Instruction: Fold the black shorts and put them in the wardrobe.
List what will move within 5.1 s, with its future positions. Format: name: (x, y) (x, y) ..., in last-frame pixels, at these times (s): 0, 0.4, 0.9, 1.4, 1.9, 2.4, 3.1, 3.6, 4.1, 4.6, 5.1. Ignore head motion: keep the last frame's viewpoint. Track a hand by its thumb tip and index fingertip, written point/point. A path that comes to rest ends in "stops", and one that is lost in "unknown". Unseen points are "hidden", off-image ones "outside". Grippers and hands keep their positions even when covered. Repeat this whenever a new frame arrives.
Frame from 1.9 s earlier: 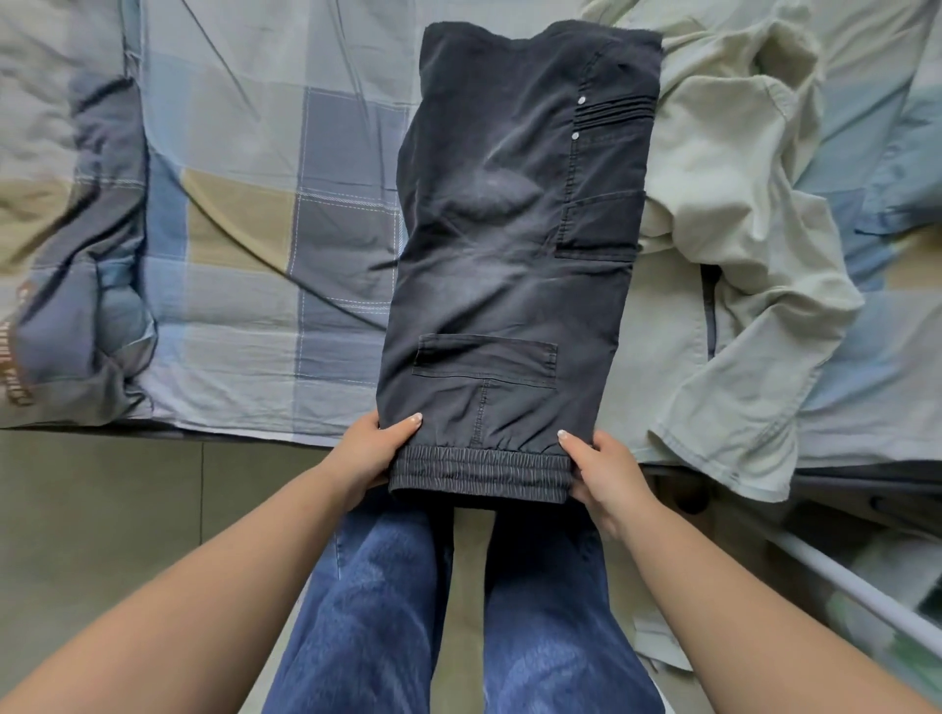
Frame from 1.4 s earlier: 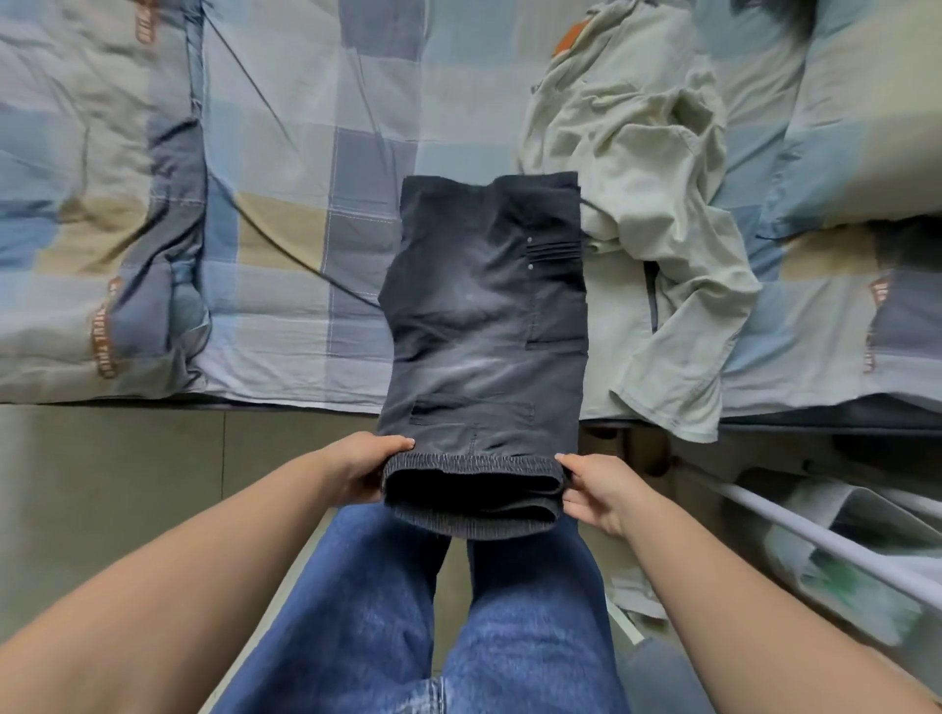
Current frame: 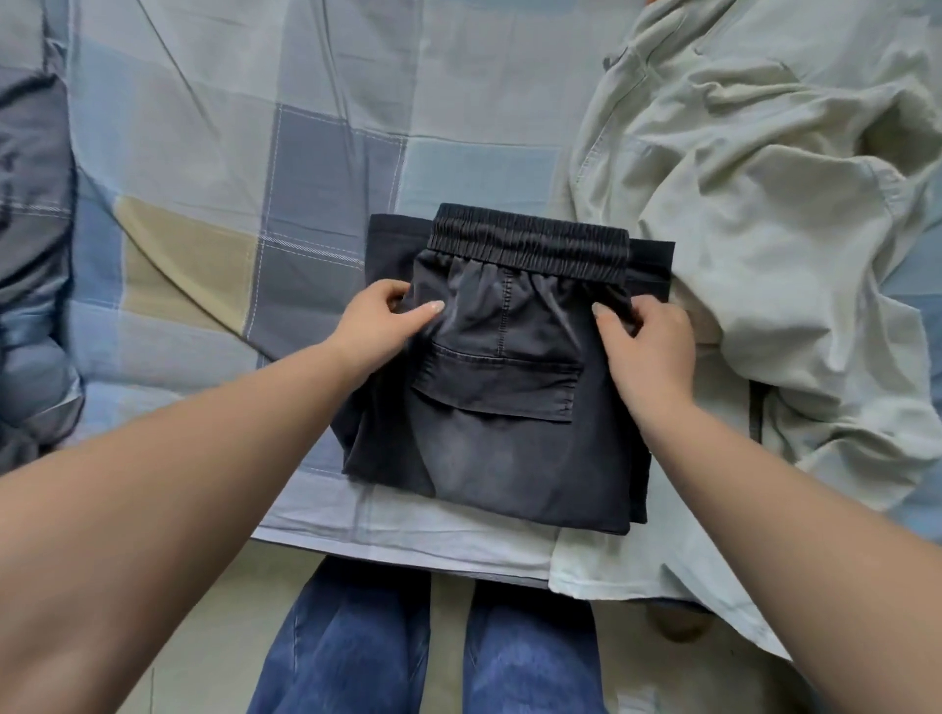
black shorts: (500, 375) (504, 351) (506, 343) (501, 363) (504, 361) (499, 360) (512, 373) hidden hidden hidden hidden
left hand: (438, 297)/(423, 293) (400, 333)/(386, 343) (346, 442)/(353, 440) (374, 430)/(363, 417) (448, 354)/(435, 287) (393, 322)/(382, 320) (413, 332)/(391, 301) unknown
right hand: (602, 300)/(612, 314) (625, 345)/(648, 335) (629, 480)/(639, 478) (595, 450)/(613, 413) (556, 366)/(567, 305) (621, 376)/(629, 371) (650, 378)/(655, 362) unknown

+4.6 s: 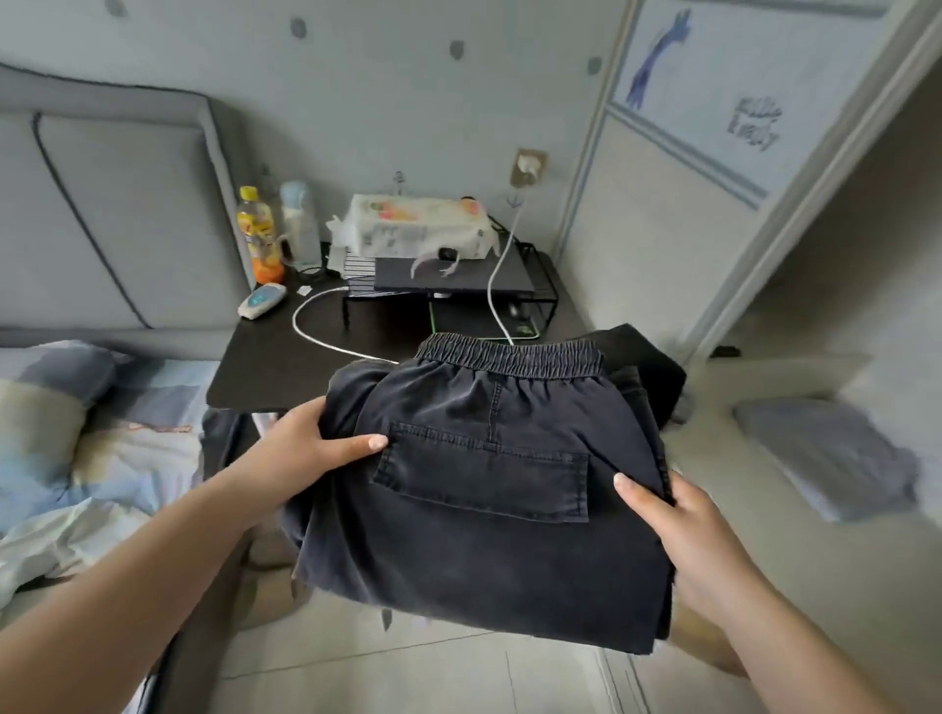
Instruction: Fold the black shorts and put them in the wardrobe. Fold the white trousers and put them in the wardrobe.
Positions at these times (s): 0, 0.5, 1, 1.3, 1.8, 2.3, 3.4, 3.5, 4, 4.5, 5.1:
black shorts: (486, 489) (855, 466) (928, 420) (920, 415) (912, 410) (898, 432) (906, 423) stops
left hand: (398, 446)/(380, 410) (773, 400)/(741, 375) (846, 387)/(862, 359) (874, 393)/(861, 380) (853, 392)/(865, 389) (834, 421)/(839, 387) (837, 453)/(833, 429) (826, 462)/(827, 443) (818, 439)/(798, 421) (852, 325)/(860, 317) (559, 278)/(568, 267)
right hand: (608, 470)/(599, 461) outside outside outside/(941, 491) outside/(938, 465) (919, 484)/(906, 496) (848, 472)/(886, 477) (827, 467)/(850, 471) (843, 465)/(864, 469) (879, 333)/(885, 324) (609, 278)/(605, 258)

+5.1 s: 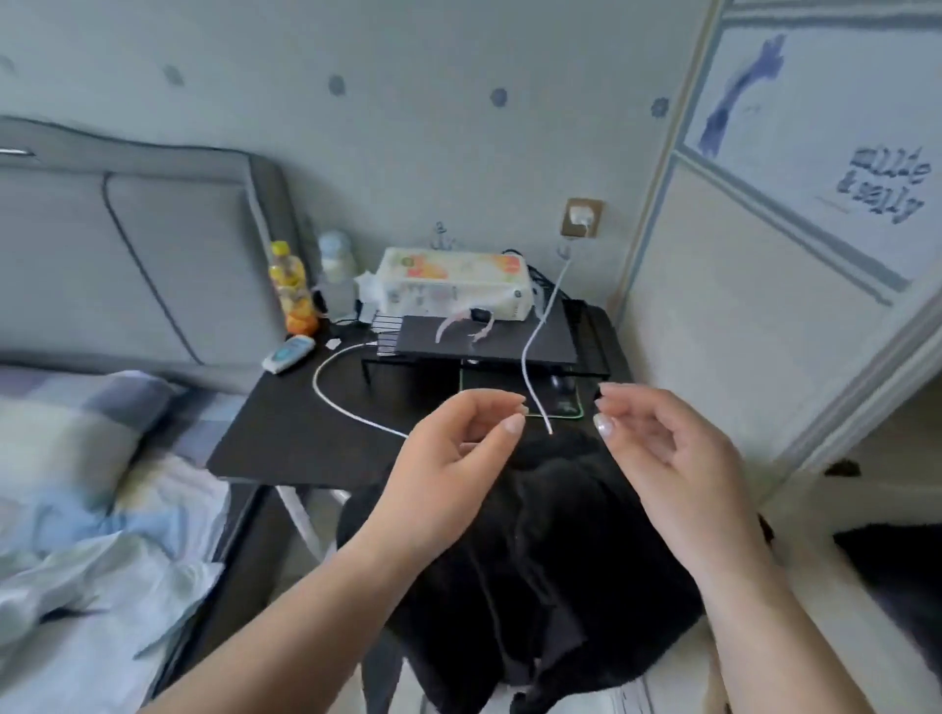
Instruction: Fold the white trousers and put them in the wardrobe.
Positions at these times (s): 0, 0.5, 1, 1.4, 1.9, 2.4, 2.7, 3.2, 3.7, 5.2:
white trousers: (96, 592) (96, 592) (96, 592) (96, 592) (96, 592) outside outside outside outside hidden
left hand: (521, 421)/(533, 407) outside outside outside outside outside outside outside outside unknown
right hand: (597, 423)/(592, 393) outside outside outside outside outside outside outside outside unknown

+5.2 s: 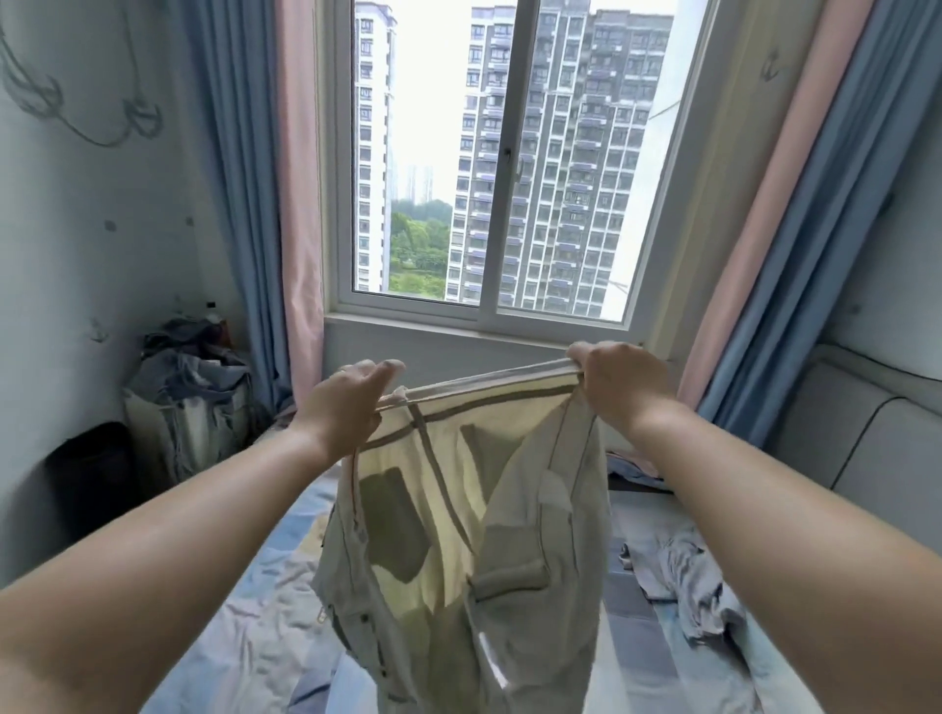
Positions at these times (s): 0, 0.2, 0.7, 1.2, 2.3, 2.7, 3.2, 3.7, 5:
white trousers: (478, 545) (465, 544) (467, 579) (538, 504) (732, 493) (394, 701) outside outside outside
left hand: (373, 406)/(396, 377) (334, 414)/(354, 416) (264, 452)/(288, 457) (311, 292)/(340, 281) (467, 315)/(449, 341) (174, 656)/(151, 693) outside outside (133, 677)/(142, 670)
right hand: (603, 358)/(586, 371) (610, 344)/(596, 357) (634, 360)/(599, 357) (718, 299)/(691, 282) (727, 230)/(715, 220) (427, 469)/(408, 473) (179, 575)/(164, 576) (175, 706)/(206, 691) outside/(168, 702)

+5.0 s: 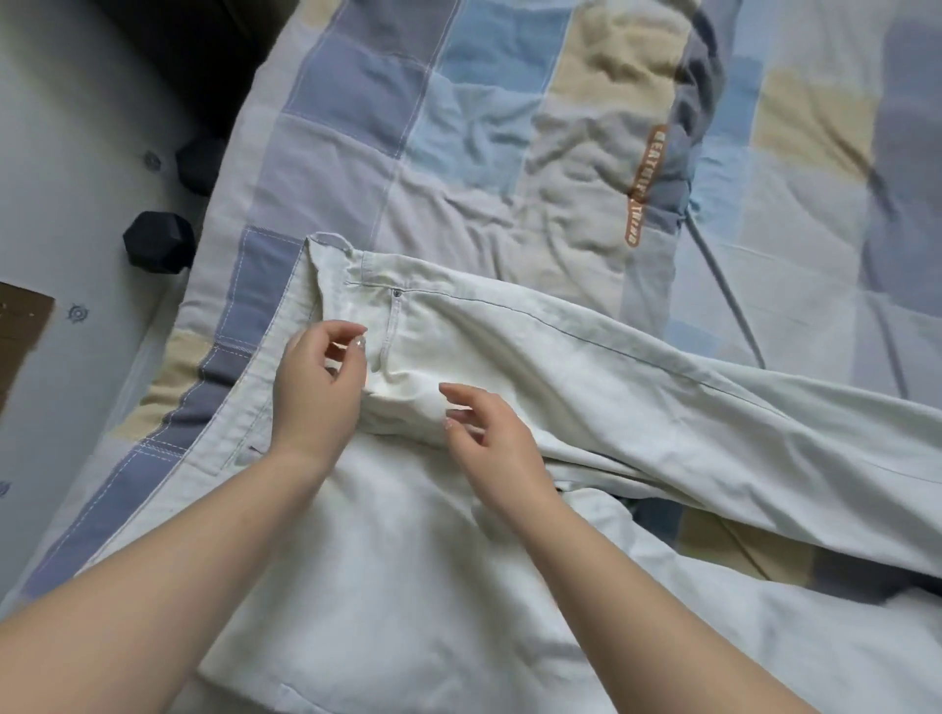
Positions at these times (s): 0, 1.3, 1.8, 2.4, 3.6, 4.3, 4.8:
white trousers: (567, 493) outside outside outside outside outside outside
left hand: (354, 340)/(365, 330) outside outside outside outside outside outside
right hand: (448, 419)/(434, 383) outside outside outside outside outside outside

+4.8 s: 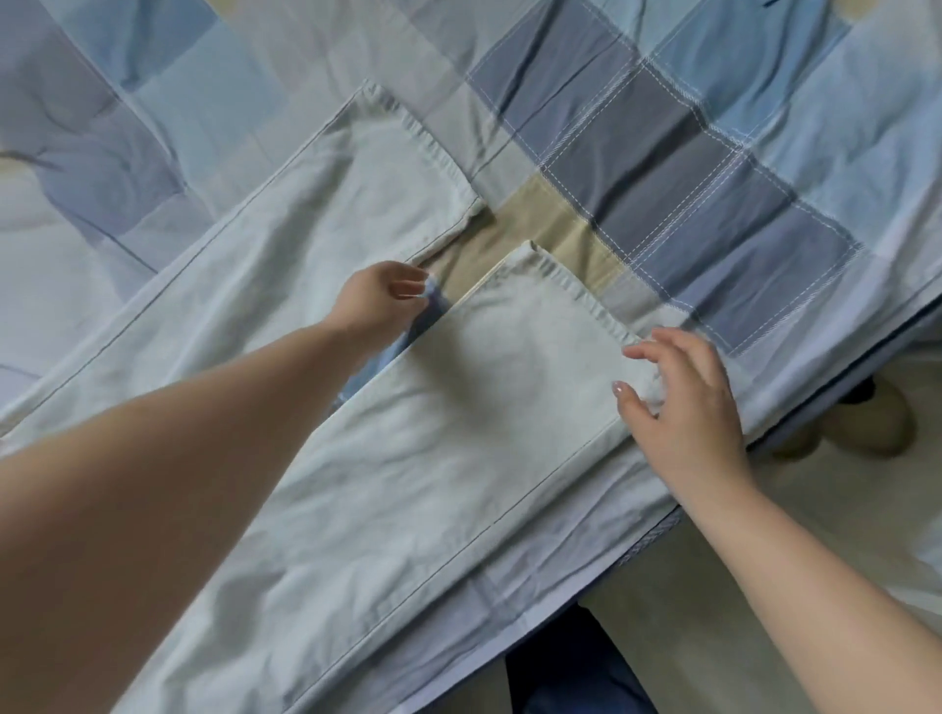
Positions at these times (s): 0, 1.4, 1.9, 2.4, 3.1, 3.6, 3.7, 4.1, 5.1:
white trousers: (339, 456) outside outside outside outside outside outside outside (228, 400)
left hand: (418, 296)/(425, 279) outside outside outside outside outside outside outside (436, 439)/(439, 415)
right hand: (618, 388)/(623, 359) outside outside outside outside outside outside outside (582, 424)/(541, 396)

